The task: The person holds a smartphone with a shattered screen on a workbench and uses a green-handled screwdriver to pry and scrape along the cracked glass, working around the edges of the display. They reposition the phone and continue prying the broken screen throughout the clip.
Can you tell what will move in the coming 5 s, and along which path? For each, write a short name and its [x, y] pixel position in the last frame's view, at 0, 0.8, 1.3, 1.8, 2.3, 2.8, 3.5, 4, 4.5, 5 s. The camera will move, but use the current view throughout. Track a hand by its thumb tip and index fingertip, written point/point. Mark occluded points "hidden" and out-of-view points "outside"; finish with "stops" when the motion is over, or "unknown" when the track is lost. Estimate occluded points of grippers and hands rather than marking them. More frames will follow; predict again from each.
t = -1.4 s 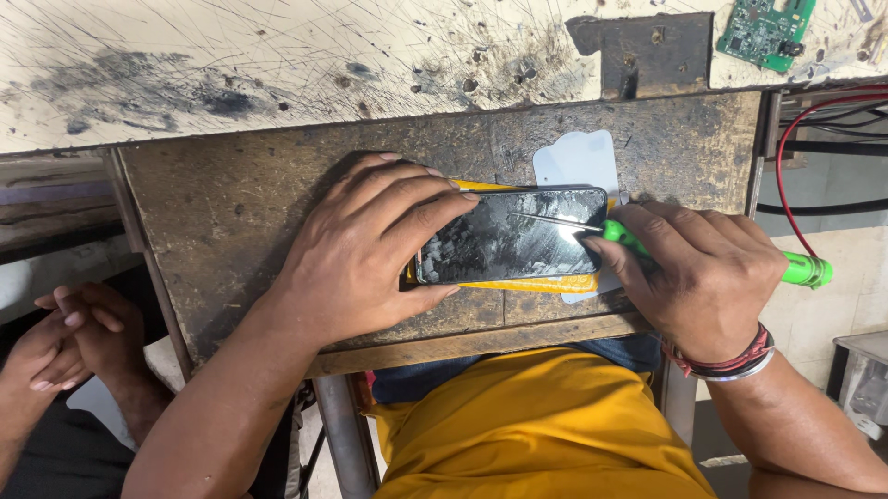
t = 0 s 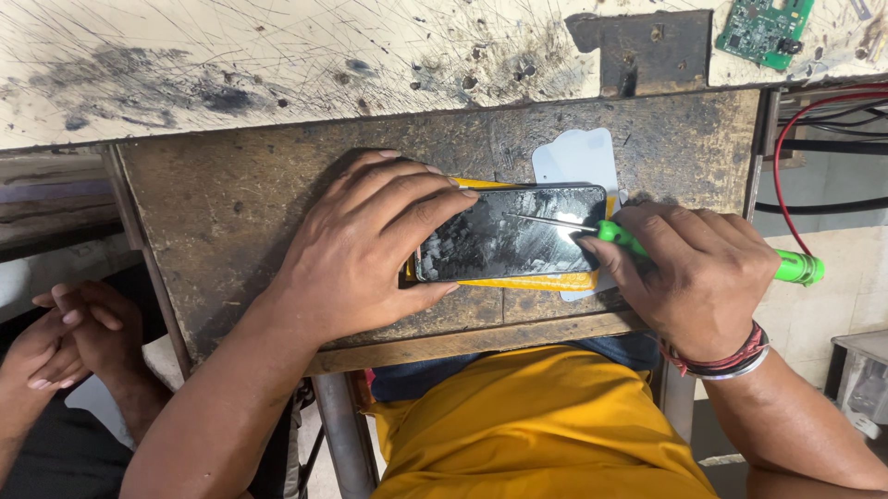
right hand: [591, 242]/[623, 224] [594, 245]/[626, 228] [597, 247]/[629, 230] [602, 243]/[636, 225] [600, 237]/[634, 213] [593, 238]/[625, 213] [592, 229]/[624, 205] [592, 230]/[625, 205] [596, 228]/[626, 201] [588, 241]/[621, 214]

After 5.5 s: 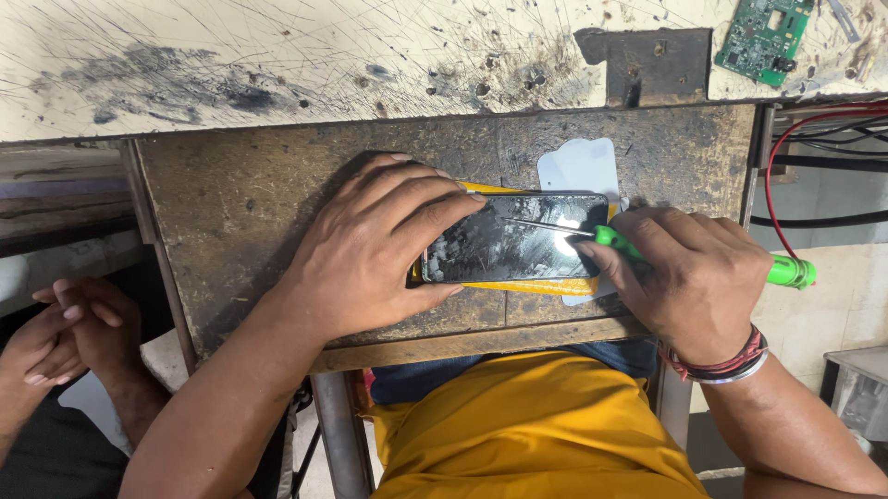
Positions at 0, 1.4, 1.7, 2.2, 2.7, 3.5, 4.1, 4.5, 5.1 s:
green-handled screwdriver: [660, 248] [662, 245] [663, 244] [661, 242] [662, 242] [662, 238] [665, 232] [639, 251] [608, 286]
smartphone with shattered screen: [515, 237] [515, 237] [515, 237] [515, 236] [515, 236] [515, 235] [514, 221] [519, 205] [509, 200]
flat yellow packet: [515, 240] [515, 240] [515, 240] [515, 240] [515, 240] [515, 240] [511, 233] [515, 221] [507, 212]
right hand: [586, 252]/[619, 227] [590, 246]/[620, 223] [590, 245]/[619, 217] [590, 240]/[619, 214] [588, 240]/[619, 214] [590, 233]/[620, 209] [590, 222]/[621, 205] [558, 254]/[586, 219] [554, 304]/[544, 264]

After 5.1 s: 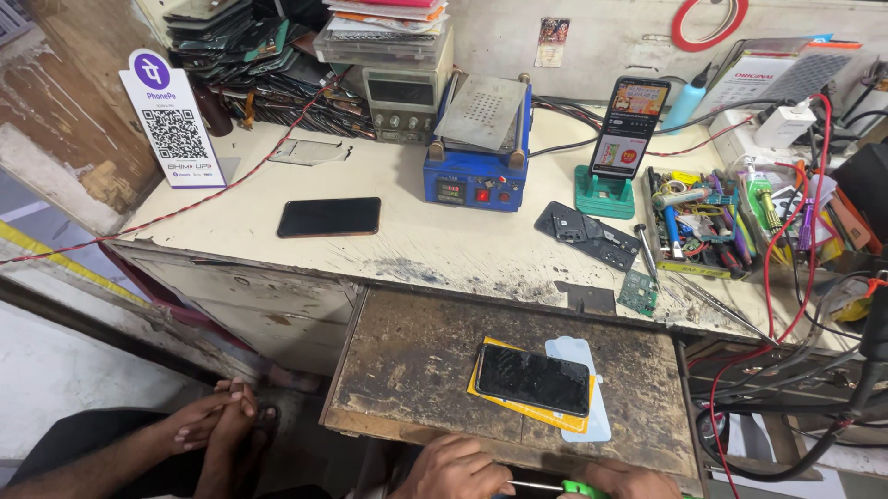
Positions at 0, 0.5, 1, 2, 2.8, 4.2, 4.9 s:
green-handled screwdriver: [617, 493] [681, 476] [647, 413] [625, 410] [636, 435] stops
smartphone with shattered screen: [533, 380] [533, 380] [532, 381] [536, 401] [538, 421] stops
flat yellow packet: [531, 385] [531, 385] [532, 386] [530, 400] stops
left hand: [509, 487]/[493, 480] [427, 392]/[454, 352] [477, 357]/[488, 331] [494, 424]/[508, 344] [491, 429]/[512, 357] stops
right hand: outside/[564, 465] [628, 455]/[645, 441] [610, 405]/[622, 381] [608, 432]/[596, 392] [610, 443]/[598, 413] stops

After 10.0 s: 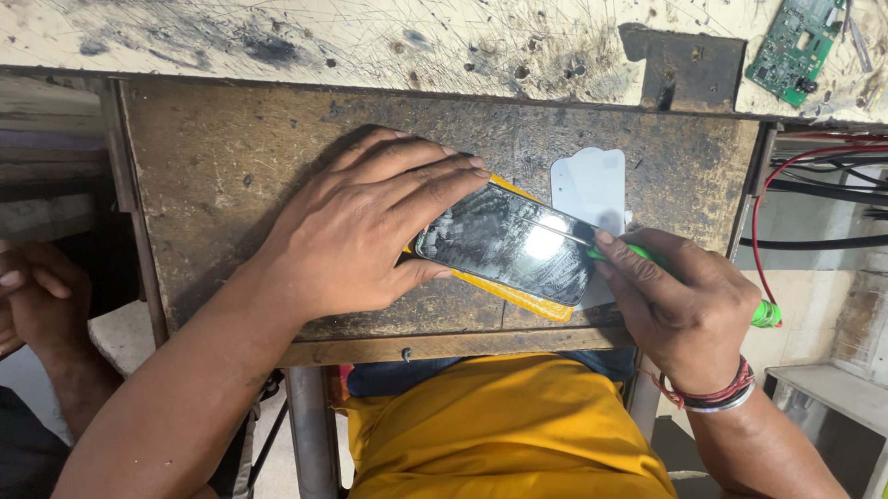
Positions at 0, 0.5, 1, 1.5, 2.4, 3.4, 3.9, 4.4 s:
green-handled screwdriver: [656, 270] [656, 270] [654, 270] [650, 268] [646, 285] [666, 271] stops
left hand: [443, 279]/[477, 172] [444, 279]/[476, 171] [444, 279]/[476, 170] [445, 283]/[477, 170] [433, 205]/[438, 188] [449, 279]/[465, 165] stops

